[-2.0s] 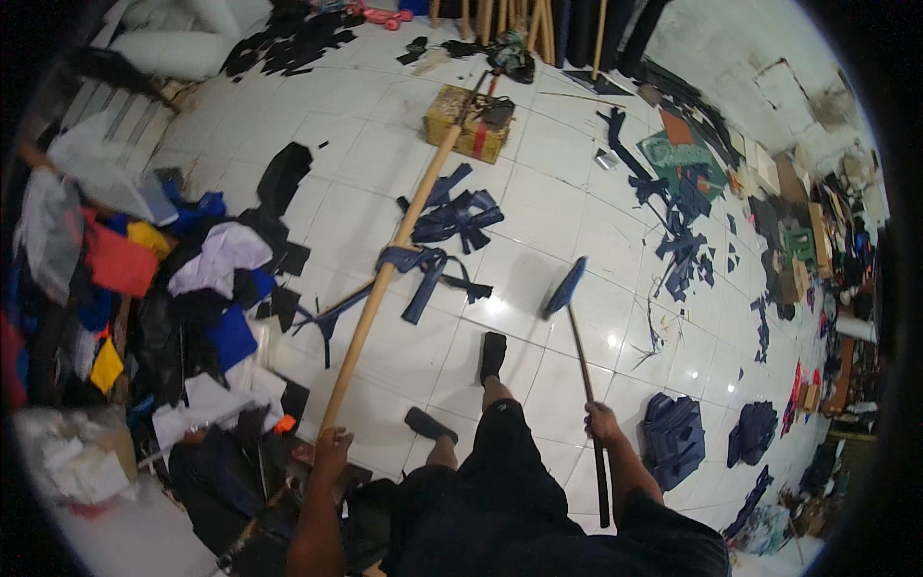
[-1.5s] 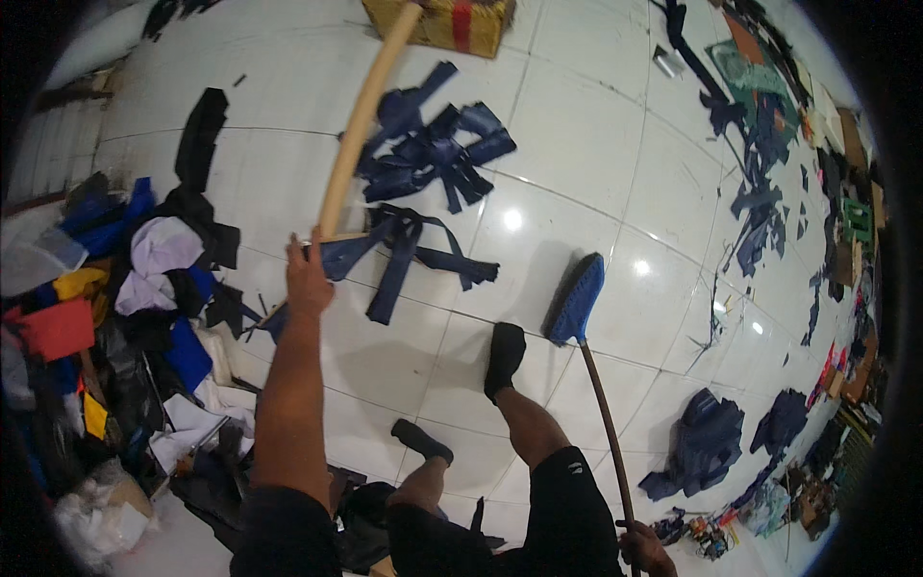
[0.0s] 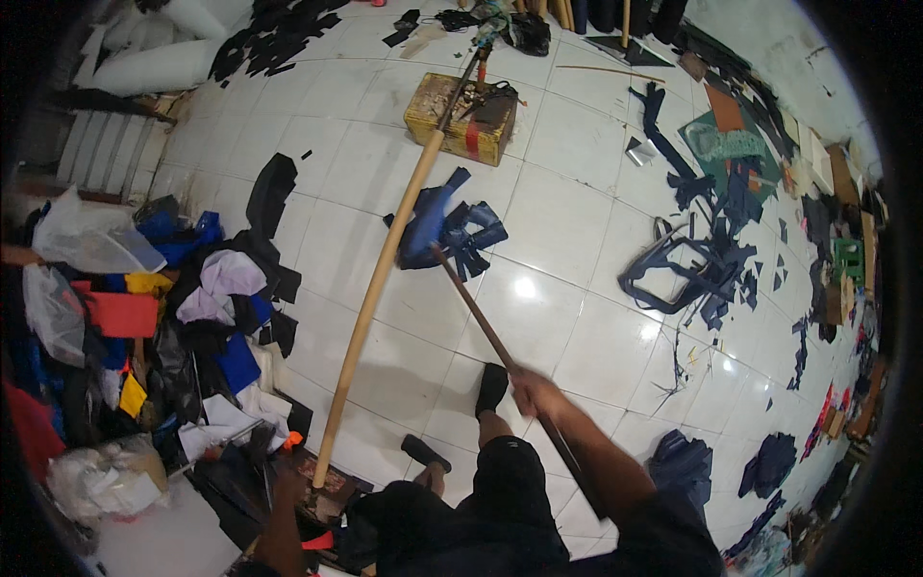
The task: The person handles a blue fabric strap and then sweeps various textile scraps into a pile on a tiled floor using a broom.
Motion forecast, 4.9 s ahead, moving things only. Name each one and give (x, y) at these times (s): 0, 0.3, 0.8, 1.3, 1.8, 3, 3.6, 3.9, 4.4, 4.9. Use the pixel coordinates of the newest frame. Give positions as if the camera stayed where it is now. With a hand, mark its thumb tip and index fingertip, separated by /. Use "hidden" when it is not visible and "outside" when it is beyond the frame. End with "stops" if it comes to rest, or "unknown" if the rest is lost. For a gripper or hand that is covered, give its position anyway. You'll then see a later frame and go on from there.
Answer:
broom with blue head and wooden handle: (487, 332) (460, 280) (691, 374) (455, 495) (546, 496) (731, 410) (752, 300) (712, 184) (747, 233) (788, 302)
blue fabric strap: (675, 274) (675, 274) (692, 274) (702, 389) hidden hidden hidden hidden hidden hidden
small bunch of navy fabric strips: (461, 229) (450, 231) (650, 356) (683, 429) (683, 429) (782, 387) hidden hidden hidden hidden
pile of navy fabric scraps: (725, 263) (725, 263) (725, 263) (725, 263) (725, 263) (742, 304) (749, 279) (749, 279) (761, 260) (794, 285)
long dark fabric offcut: (660, 138) (660, 138) (660, 138) (660, 138) (660, 138) (660, 138) (660, 138) (660, 138) (687, 181) hidden
silver and black scrap: (640, 151) (640, 151) (640, 151) (640, 151) (640, 151) (640, 151) (640, 151) (640, 151) (673, 165) (710, 163)
left hand: (302, 475)/(293, 473) (365, 504)/(360, 498) (342, 507)/(339, 505) (355, 549)/(356, 547) (342, 570)/(343, 570) (400, 422)/(400, 407) (494, 313)/(482, 321) (598, 140)/(588, 146) (590, 312)/(573, 326) (627, 162)/(609, 166)
right hand: (514, 377)/(516, 389) (463, 296)/(462, 283) (683, 385)/(681, 382) (474, 526)/(468, 515) (542, 520)/(546, 516) (731, 411)/(724, 408) (752, 329)/(745, 322) (714, 191)/(711, 199) (756, 254)/(749, 250) (784, 309)/(784, 308)

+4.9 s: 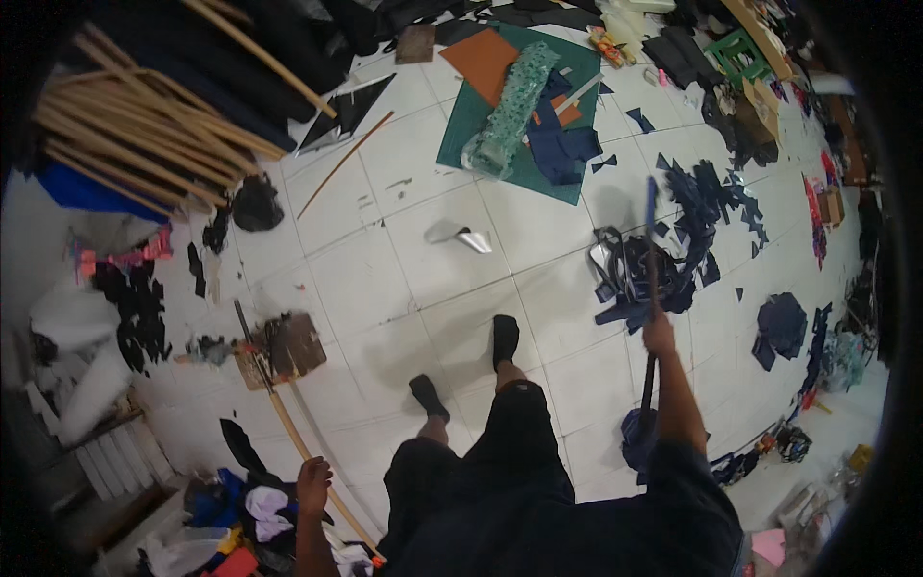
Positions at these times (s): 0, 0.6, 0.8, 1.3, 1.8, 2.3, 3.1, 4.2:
broom with blue head and wooden handle: (655, 303) (392, 313) (580, 315) (372, 394) (626, 384) (616, 448) (634, 372) (630, 442)
pile of navy fabric scraps: (666, 248) (657, 276) (657, 276) (657, 276) (694, 298) (742, 322) (726, 292) (722, 227)
silver and black scrap: (464, 237) (464, 237) (567, 249) hidden hidden hidden hidden hidden
left hand: (328, 466)/(327, 462) (288, 474)/(289, 470) (312, 492)/(313, 490) (298, 474)/(299, 471) (350, 488)/(345, 485) (369, 451)/(364, 448) (330, 400)/(322, 392) (522, 272)/(509, 268)
right hand: (648, 322)/(653, 310) (404, 341)/(405, 336) (564, 337)/(570, 333) (391, 424)/(387, 414) (615, 398)/(615, 394) (595, 483)/(601, 475) (627, 384)/(619, 378) (624, 448)/(620, 447)

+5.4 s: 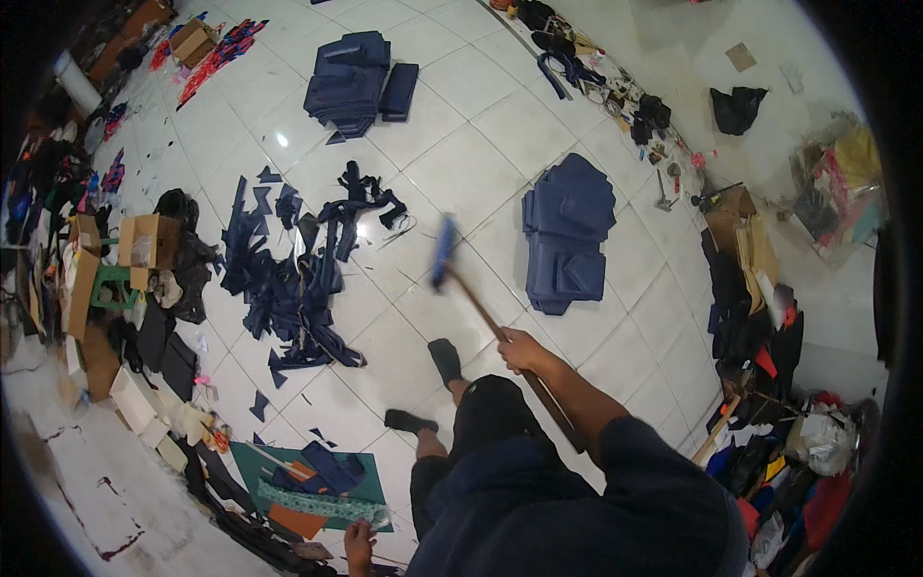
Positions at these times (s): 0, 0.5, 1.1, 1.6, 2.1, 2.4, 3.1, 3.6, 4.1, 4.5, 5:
broom with blue head and wooden handle: (498, 332) (480, 248) (497, 368) (446, 427) (493, 442) (440, 397) (353, 440) (325, 471) (262, 308) (258, 338) (270, 466)
pile of navy fabric scraps: (296, 274) (296, 274) (296, 274) (296, 274) (296, 274) (296, 274) (241, 377) (231, 369) (196, 325) (184, 275) (184, 275)
left hand: (361, 522)/(365, 525) (323, 500)/(326, 504) (295, 476)/(296, 474) (277, 496)/(278, 498) (309, 511)/(309, 509) (343, 535)/(340, 532) (363, 567)/(365, 565) (375, 567)/(380, 564) (380, 539)/(386, 535) (401, 557)/(405, 554) (355, 569)/(360, 567)
right hand: (502, 350)/(500, 341) (471, 262)/(476, 263) (505, 410)/(511, 381) (452, 452)/(454, 437) (484, 453)/(486, 452) (449, 420)/(445, 411) (382, 463)/(369, 437) (334, 473)/(330, 461) (272, 308)/(273, 298) (277, 351)/(271, 333) (278, 468)/(278, 463)

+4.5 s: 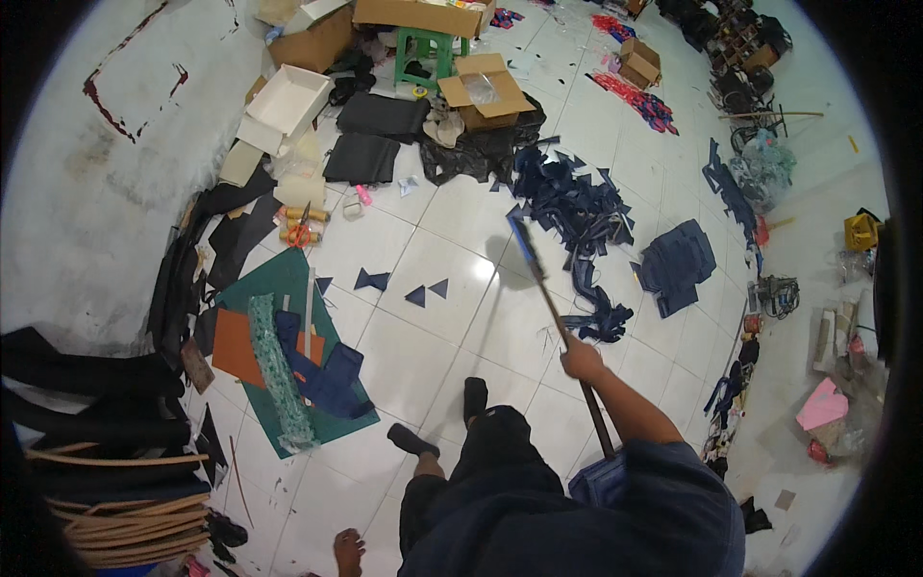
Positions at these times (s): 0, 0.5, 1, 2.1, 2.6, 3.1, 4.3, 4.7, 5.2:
broom with blue head and wooden handle: (560, 325) (391, 363) (590, 236) (562, 364) (540, 447) (616, 300) (514, 411) (588, 321) (661, 409)
pile of navy fabric scraps: (574, 213) (574, 213) (578, 185) (572, 204) (572, 204) (573, 201) (575, 189) stops
left hand: (353, 531)/(353, 530) (295, 493)/(294, 492) (368, 451)/(362, 452) (282, 366)/(280, 369) (324, 308)/(320, 312) (408, 379)/(400, 383) (283, 349)/(282, 355) (302, 327)/(305, 320) (426, 290)/(421, 289)
right hand: (567, 355)/(569, 337) (402, 378)/(396, 370) (589, 268)/(590, 260) (531, 420)/(543, 414) (517, 477)/(519, 475) (608, 318)/(612, 316) (493, 452)/(499, 451) (578, 353)/(578, 353) (646, 414)/(651, 414)

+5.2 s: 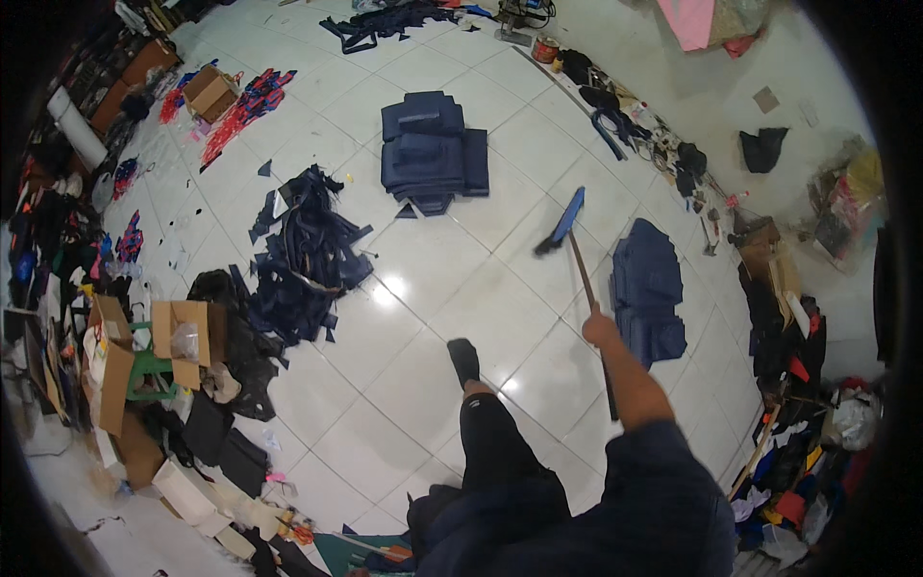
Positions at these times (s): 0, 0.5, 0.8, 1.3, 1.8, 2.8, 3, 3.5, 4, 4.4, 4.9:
broom with blue head and wooden handle: (590, 296) (475, 276) (516, 287) (422, 302) (413, 310) (416, 324) (381, 264) (340, 228) (269, 383) (275, 262) (257, 159)
pile of navy fabric scraps: (306, 257) (306, 257) (306, 257) (306, 257) (306, 257) (309, 257) (306, 254) (303, 259) (303, 259) (280, 243) (254, 169)
left hand: (354, 564)/(353, 559) (358, 508)/(361, 506) (325, 493)/(327, 494) (267, 485)/(269, 483) (284, 522)/(292, 523) (253, 437)/(261, 440) (243, 429)/(250, 433) (234, 475)/(240, 482) (259, 498)/(265, 500) (287, 472)/(293, 472) (338, 491)/(347, 492)
right hand: (585, 325)/(590, 309) (493, 303)/(490, 294) (538, 321)/(529, 297) (428, 321)/(437, 307) (429, 348)/(436, 342) (430, 374)/(442, 360) (394, 314)/(405, 306) (347, 257)/(354, 248) (285, 393)/(293, 387) (286, 256)/(288, 258) (263, 163)/(267, 156)

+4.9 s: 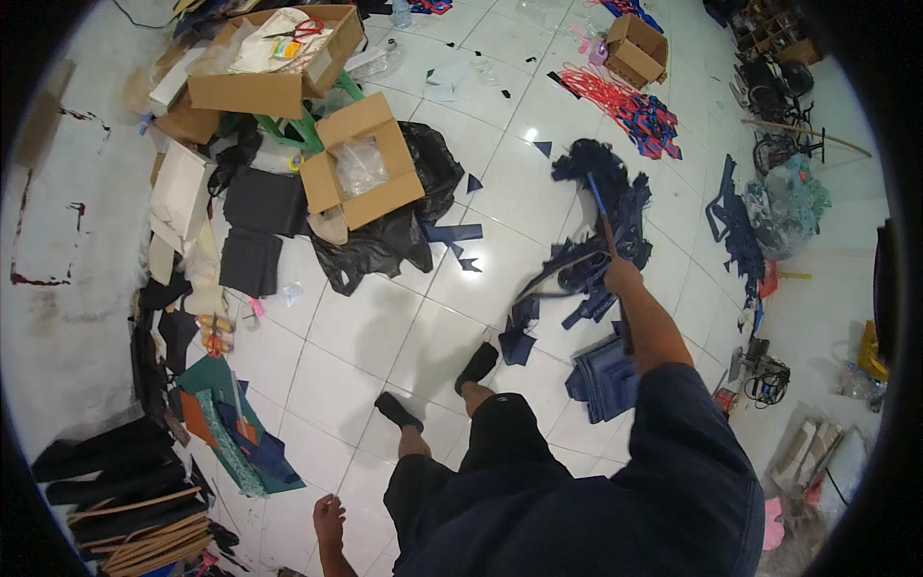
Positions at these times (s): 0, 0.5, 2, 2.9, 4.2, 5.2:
broom with blue head and wooden handle: (614, 260) (514, 411) (647, 348) (552, 408) (604, 336) (570, 293)
pile of navy fabric scraps: (594, 224) (633, 254) (665, 247) (669, 234) (694, 188) (693, 182)
left hand: (337, 502)/(335, 498) (309, 465)/(315, 469) (404, 520)/(401, 517) (359, 331)/(355, 328) (356, 304)/(349, 302) (432, 389)/(421, 387)
right hand: (611, 276)/(618, 271) (524, 442)/(527, 416) (646, 372)/(648, 366) (525, 453)/(525, 448) (597, 383)/(595, 376) (587, 319)/(574, 312)

